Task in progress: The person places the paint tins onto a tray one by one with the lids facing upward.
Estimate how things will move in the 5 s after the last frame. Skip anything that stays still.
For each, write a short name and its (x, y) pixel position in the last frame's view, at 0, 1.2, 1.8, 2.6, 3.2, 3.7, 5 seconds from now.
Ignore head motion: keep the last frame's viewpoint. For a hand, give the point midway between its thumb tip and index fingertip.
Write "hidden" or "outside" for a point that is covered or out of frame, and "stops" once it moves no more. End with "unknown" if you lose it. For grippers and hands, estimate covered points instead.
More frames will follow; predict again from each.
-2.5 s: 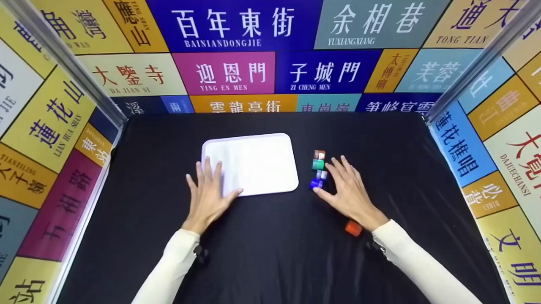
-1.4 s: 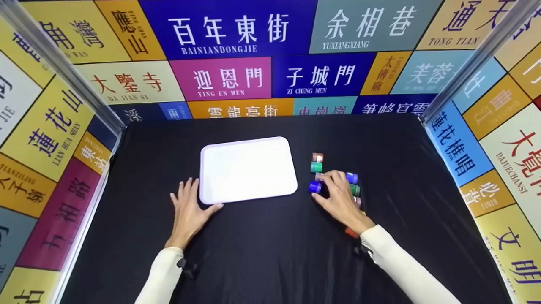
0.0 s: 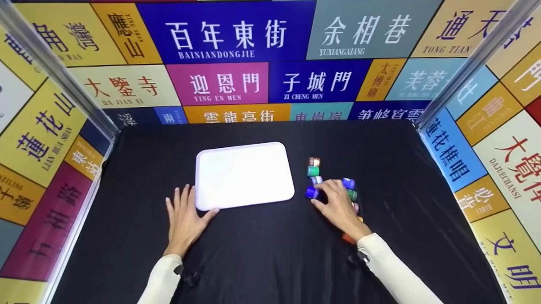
dark blue paint tin: (313, 193) (311, 193) (305, 190) (279, 186) (257, 189) (242, 190) (232, 191)
right hand: (318, 190) (318, 191) (311, 188) (284, 183) (260, 186) (245, 187) (257, 184)

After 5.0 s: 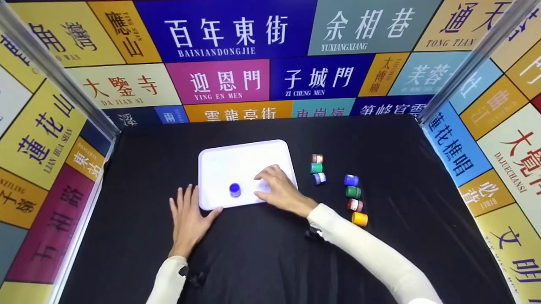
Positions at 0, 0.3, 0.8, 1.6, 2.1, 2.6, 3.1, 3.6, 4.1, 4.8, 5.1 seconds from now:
purple paint tin: (319, 178) (319, 178) (319, 178) (319, 178) (320, 178) (319, 184) (314, 186) (301, 183) (288, 182) (267, 186) (259, 187)
right hand: (260, 182) (276, 179) (300, 178) (319, 175) (322, 177) (321, 183) (318, 183) (305, 181) (292, 181) (270, 185) (262, 185)

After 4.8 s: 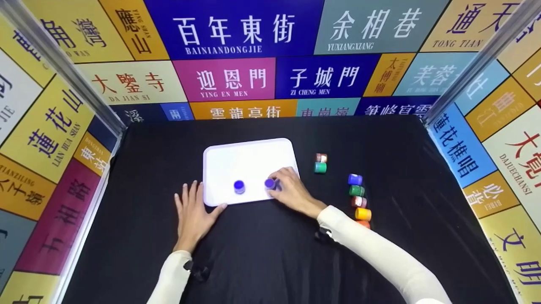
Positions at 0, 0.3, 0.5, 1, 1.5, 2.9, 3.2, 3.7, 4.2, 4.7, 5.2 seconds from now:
purple paint tin: (270, 184) (263, 184) (259, 184) stops
right hand: (274, 183) (266, 183) (262, 183) (259, 183) (265, 183) (328, 172) (340, 169) (355, 168) (363, 174) stops

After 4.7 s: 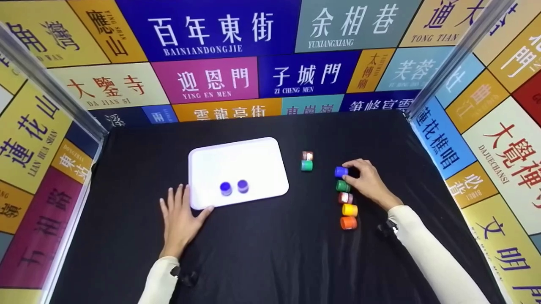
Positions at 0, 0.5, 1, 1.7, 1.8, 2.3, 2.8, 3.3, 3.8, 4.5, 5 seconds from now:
bright blue paint tin: (341, 172) (341, 170) (338, 169) (320, 173) (316, 174) (297, 177) (282, 181) (272, 181) (266, 181) (260, 182) (259, 183)
right hand: (348, 168) (348, 166) (344, 166) (323, 168) (320, 169) (301, 173) (285, 177) (273, 178) (267, 177) stops

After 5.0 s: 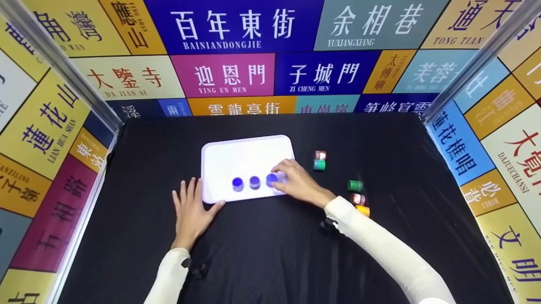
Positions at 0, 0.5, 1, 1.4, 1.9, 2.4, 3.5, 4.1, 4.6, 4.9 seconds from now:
dark green paint tin: (355, 185) (355, 185) (355, 185) (355, 185) (355, 185) (356, 183) (351, 176) (338, 174) (316, 174) (305, 174)
right hand: (278, 175) (295, 171) (320, 170) (341, 172) (359, 179) (363, 180) (357, 174) (343, 171) (320, 170) (310, 171)

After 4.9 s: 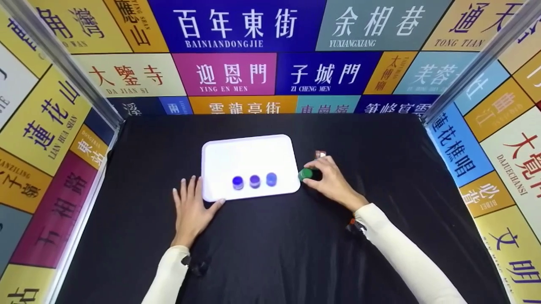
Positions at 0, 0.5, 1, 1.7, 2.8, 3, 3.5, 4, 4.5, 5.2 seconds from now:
dark green paint tin: (305, 174) (295, 175) (287, 177) stops
right hand: (309, 171) (298, 172) (291, 174) (297, 172) (338, 186) (343, 188) (353, 193) (364, 193) (365, 194) (364, 198)

